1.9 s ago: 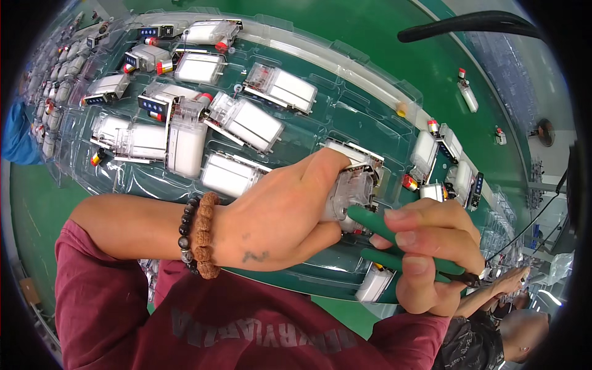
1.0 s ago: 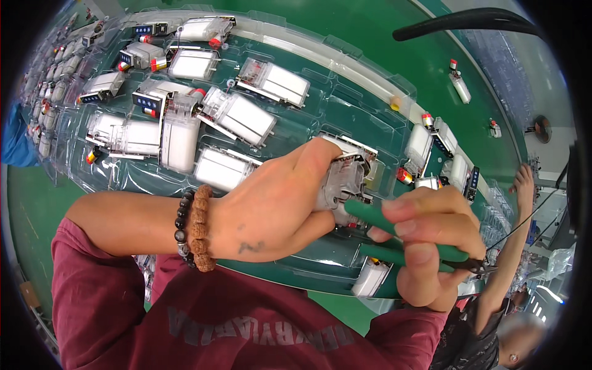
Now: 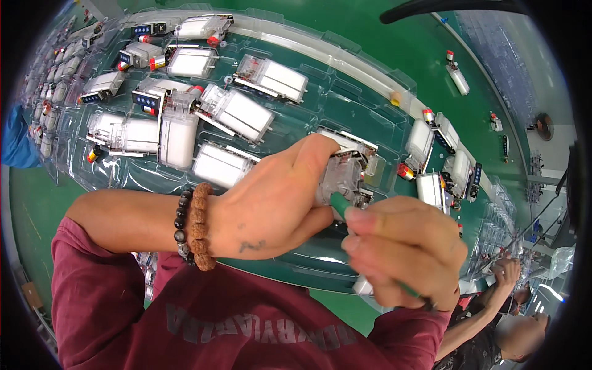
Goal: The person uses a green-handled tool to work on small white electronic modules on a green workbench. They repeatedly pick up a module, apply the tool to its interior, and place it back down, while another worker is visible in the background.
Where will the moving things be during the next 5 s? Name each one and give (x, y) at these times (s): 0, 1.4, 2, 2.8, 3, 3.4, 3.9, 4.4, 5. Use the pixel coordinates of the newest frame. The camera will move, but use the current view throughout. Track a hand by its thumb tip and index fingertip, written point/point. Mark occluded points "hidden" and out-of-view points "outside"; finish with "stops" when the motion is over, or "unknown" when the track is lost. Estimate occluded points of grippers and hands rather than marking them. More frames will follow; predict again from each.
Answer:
green-handled cutting pliers: (384, 254) (400, 248) (380, 260) (392, 259) (384, 267) (411, 262) (385, 245) (409, 247) (400, 255)
white module with clear casing: (339, 180) (328, 189) (332, 187) (344, 190) (349, 194) (354, 189) (334, 177) (330, 177) (331, 182)
left hand: (324, 208)/(334, 154) (321, 210)/(332, 152) (326, 210)/(335, 157) (334, 208)/(350, 161) (336, 207)/(353, 166) (334, 204)/(358, 163) (311, 198)/(334, 146) (316, 195)/(332, 150) (326, 205)/(334, 153)
right hand: (351, 257)/(358, 237) (366, 255)/(379, 238) (345, 261)/(360, 250) (357, 261)/(369, 249) (350, 266)/(362, 254) (382, 267)/(400, 258) (355, 244)/(354, 227) (413, 246)/(406, 226) (383, 256)/(384, 240)

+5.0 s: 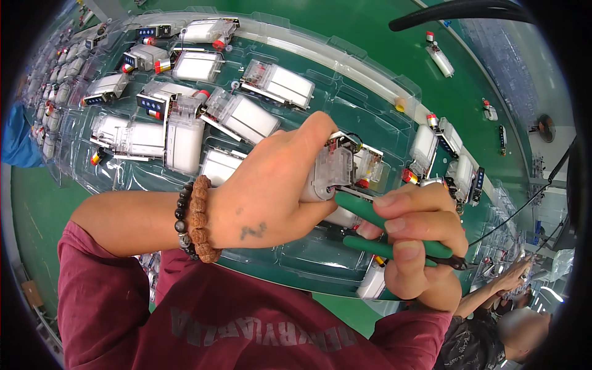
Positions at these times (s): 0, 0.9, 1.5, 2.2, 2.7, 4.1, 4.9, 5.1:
green-handled cutting pliers: (407, 239) (389, 248) (424, 233) (412, 206) (396, 236) (389, 246) (373, 251) (365, 247)
white module with clear casing: (331, 169) (329, 179) (326, 167) outside hidden outside stops
white module with clear casing: (440, 59) (440, 59) (440, 59) (440, 59) (440, 59) (335, 155) (304, 153) (307, 150)
left hand: (327, 195)/(334, 139) (316, 195)/(339, 147) (326, 189)/(335, 138) (313, 12)/outside (392, 38)/(410, 11) (309, 189)/(334, 110) (303, 176)/(314, 129) (305, 185)/(300, 137)
right hand: (389, 243)/(390, 223) (349, 247)/(361, 230) (441, 239)/(431, 218) (395, 193)/(391, 184) (356, 230)/(364, 220) (362, 227)/(356, 221) (357, 232)/(340, 225) (369, 237)/(353, 227)

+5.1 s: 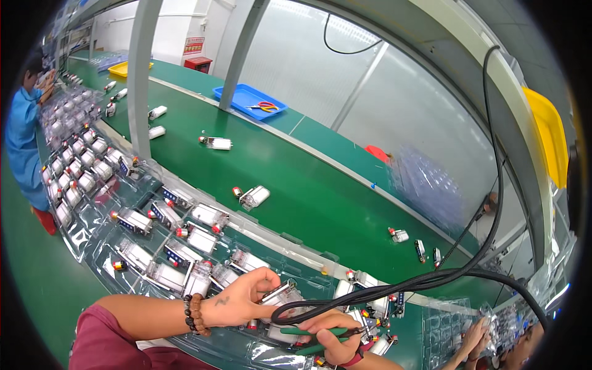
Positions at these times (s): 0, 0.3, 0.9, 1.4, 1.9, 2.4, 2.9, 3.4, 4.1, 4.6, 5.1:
green-handled cutting pliers: (316, 339) (322, 339) (324, 332) (336, 329) (348, 329) (349, 323) (333, 336) (327, 345) (324, 356) (315, 362) (314, 359)
white module with clear casing: (282, 298) (282, 297) (283, 298) (282, 308) (283, 302) (275, 298) (287, 319) (286, 323) stops
left hand: (282, 315)/(278, 292) (282, 316)/(282, 295) (285, 313)/(288, 293) (285, 323)/(289, 301) (286, 308)/(292, 299) (279, 302)/(295, 286) (292, 325)/(301, 314) (290, 334)/(297, 317) (286, 345)/(302, 311) (280, 348)/(302, 313) (284, 346)/(303, 315)
right hand: (318, 334)/(308, 329) (321, 330)/(312, 329) (333, 330)/(322, 326) (346, 333)/(339, 323) (361, 324)/(356, 316) (337, 319)/(330, 308) (306, 327)/(308, 316) (304, 336)/(302, 326) (309, 343)/(305, 329) (306, 348)/(301, 329) (308, 334)/(300, 327)

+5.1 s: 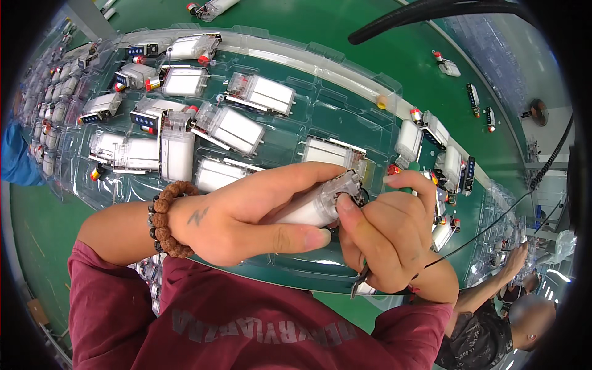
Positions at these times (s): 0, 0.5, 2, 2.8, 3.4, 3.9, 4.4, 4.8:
green-handled cutting pliers: (364, 270) (365, 263) (373, 261) (366, 262) (371, 262) (370, 253) (364, 262) (370, 250)
white module with clear casing: (319, 202) (320, 194) (316, 194) (314, 192) (314, 192) (316, 187) (316, 193) (314, 184)
left hand: (315, 245)/(350, 178) (312, 235)/(346, 172) (311, 232)/(342, 168) (304, 235)/(340, 164) (316, 228)/(339, 162) (314, 226)/(339, 159) (313, 232)/(343, 165) (309, 222)/(336, 155)
right hand: (356, 214)/(344, 206) (342, 230)/(336, 195) (339, 219)/(333, 201) (346, 211)/(338, 200) (342, 216)/(332, 205) (346, 205)/(336, 191) (345, 226)/(335, 204) (334, 220)/(330, 201)

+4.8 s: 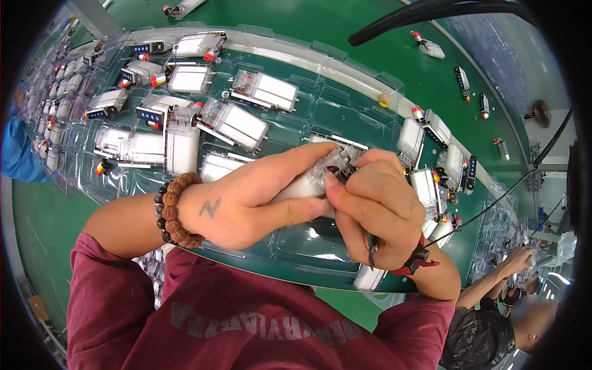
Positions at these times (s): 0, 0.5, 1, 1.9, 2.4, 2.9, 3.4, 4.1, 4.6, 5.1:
green-handled cutting pliers: (372, 242) (369, 252) (362, 249) (371, 245) (383, 234) (426, 243) (396, 243) (383, 242) (388, 244) (379, 249)
white module with clear casing: (316, 178) (324, 182) (320, 172) (320, 176) (317, 173) (314, 187) (317, 199) (316, 195) stops
left hand: (312, 214)/(338, 149) (312, 219)/(344, 140) (310, 205)/(333, 133) (311, 209)/(333, 136) (312, 205)/(336, 137) (319, 220)/(333, 151) (303, 227)/(330, 173) (301, 221)/(325, 174) (303, 220)/(326, 170) (306, 220)/(324, 161)
right hand: (336, 213)/(332, 193) (344, 218)/(336, 193) (336, 214)/(328, 189) (339, 208)/(331, 190) (357, 199)/(351, 185) (510, 245)/(420, 224) (396, 264)/(386, 231) (361, 253)/(359, 232) (360, 259)/(369, 240) (357, 255)/(354, 236)

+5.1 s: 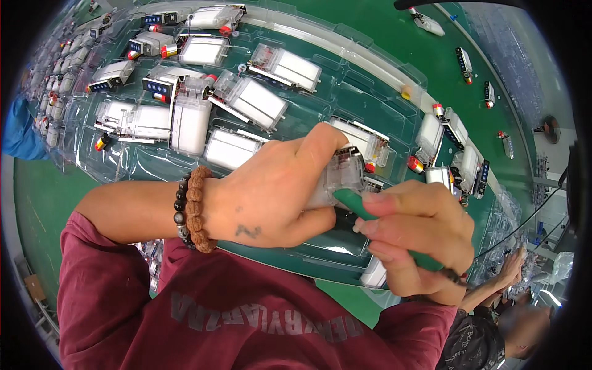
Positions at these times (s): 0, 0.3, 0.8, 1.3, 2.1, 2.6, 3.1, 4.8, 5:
green-handled cutting pliers: (402, 240) (414, 238) (412, 239) (406, 237) (417, 246) (401, 243) (394, 248) (397, 245) (399, 239)
right hand: (378, 246)/(376, 224) (408, 254)/(395, 229) (386, 253)/(380, 227) (405, 253)/(392, 230) (405, 261)/(400, 238) (381, 259)/(384, 236) (353, 265)/(376, 242) (365, 259)/(382, 242) (366, 250)/(378, 232)

